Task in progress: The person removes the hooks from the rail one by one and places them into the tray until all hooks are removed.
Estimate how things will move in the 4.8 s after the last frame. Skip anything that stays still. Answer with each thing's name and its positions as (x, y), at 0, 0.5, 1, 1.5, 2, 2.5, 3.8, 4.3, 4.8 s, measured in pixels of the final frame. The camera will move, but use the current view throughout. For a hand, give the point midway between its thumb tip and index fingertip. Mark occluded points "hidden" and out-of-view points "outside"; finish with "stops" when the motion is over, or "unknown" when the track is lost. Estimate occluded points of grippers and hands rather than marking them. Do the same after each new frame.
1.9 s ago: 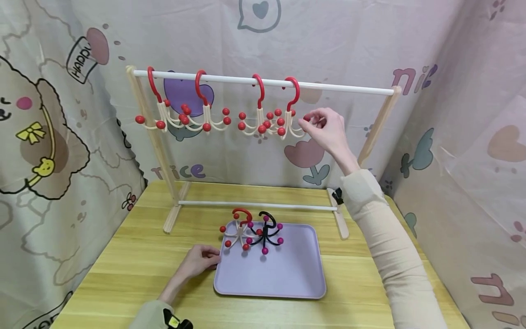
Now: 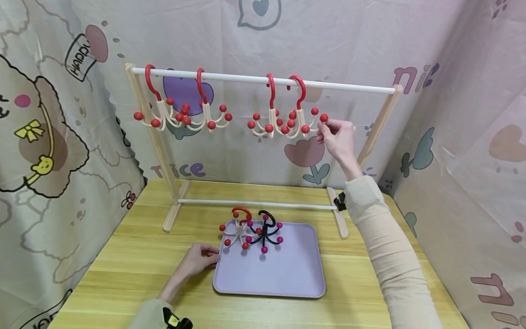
red and cream multi-prong hook: (300, 113) (298, 113) (298, 113) (297, 113) (294, 113) (291, 112) stops
red and cream multi-prong hook: (272, 111) (272, 111) (272, 111) (273, 111) (268, 108) (263, 107) stops
left hand: (213, 260) (211, 248) (232, 167) (265, 132) (257, 129) (254, 128) stops
right hand: (314, 124) (310, 127) (307, 128) (307, 129) (305, 131) (302, 130) (302, 129) stops

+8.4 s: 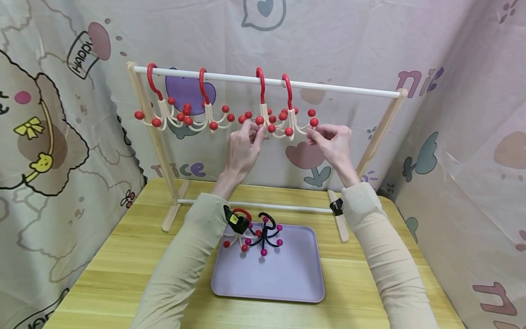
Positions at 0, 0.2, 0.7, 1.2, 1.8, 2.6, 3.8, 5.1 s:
red and cream multi-prong hook: (291, 112) (291, 111) (293, 113) (294, 113) (295, 113) (291, 116) (314, 117) (324, 110)
red and cream multi-prong hook: (263, 107) (262, 107) (260, 107) (269, 108) (266, 108) (256, 102) (242, 110) (241, 110)
left hand: (258, 129) (258, 128) (257, 128) (256, 130) (255, 129) (252, 120) (233, 131) (199, 198)
right hand: (304, 129) (304, 129) (306, 129) (309, 127) (308, 131) (296, 140) (329, 130) (331, 93)

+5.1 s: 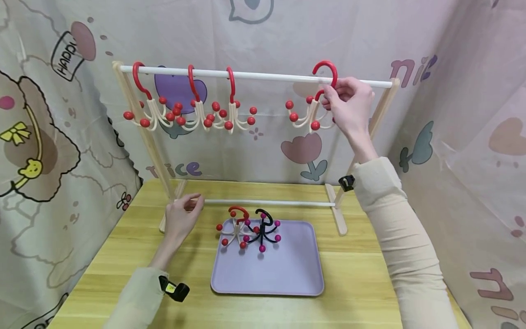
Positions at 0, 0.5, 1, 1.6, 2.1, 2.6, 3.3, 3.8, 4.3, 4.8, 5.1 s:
red and cream multi-prong hook: (315, 103) (313, 179) (301, 229) (298, 235) stops
left hand: (194, 197) (194, 213) (193, 221) (191, 223) (192, 224) (191, 224) (193, 225) (193, 228) (192, 235) (194, 242) (198, 252)
right hand: (322, 85) (322, 169) (312, 222) (307, 228) (305, 226) (307, 224) (314, 201) (313, 175) (297, 144) (273, 117) (254, 106)

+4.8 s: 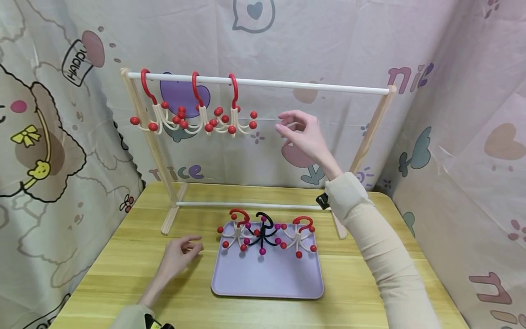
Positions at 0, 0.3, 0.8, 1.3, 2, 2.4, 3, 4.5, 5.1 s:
red and cream multi-prong hook: (234, 111) (234, 111) (235, 111) (236, 112) (238, 104) (246, 109) (251, 204) (236, 266) (235, 266)
left hand: (194, 244) (199, 254) (200, 262) (207, 270) (209, 274) (208, 274) (209, 276) (194, 265) (192, 264)
right hand: (273, 122) (255, 111) (229, 93) (225, 90) (235, 82) (250, 88) (262, 189) (239, 267) (236, 267)

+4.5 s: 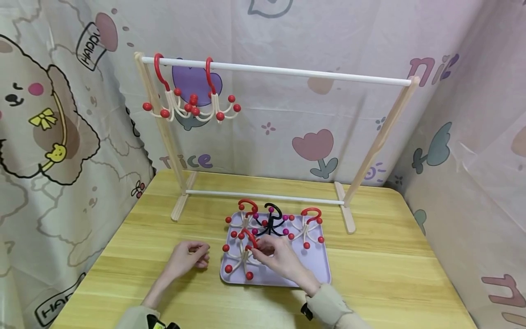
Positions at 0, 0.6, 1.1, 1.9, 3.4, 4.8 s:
left hand: (202, 251) (201, 251) (201, 251) (199, 251) (192, 95) (203, 67)
right hand: (247, 255) (244, 255) (243, 256) (242, 252) (377, 147) (379, 144)

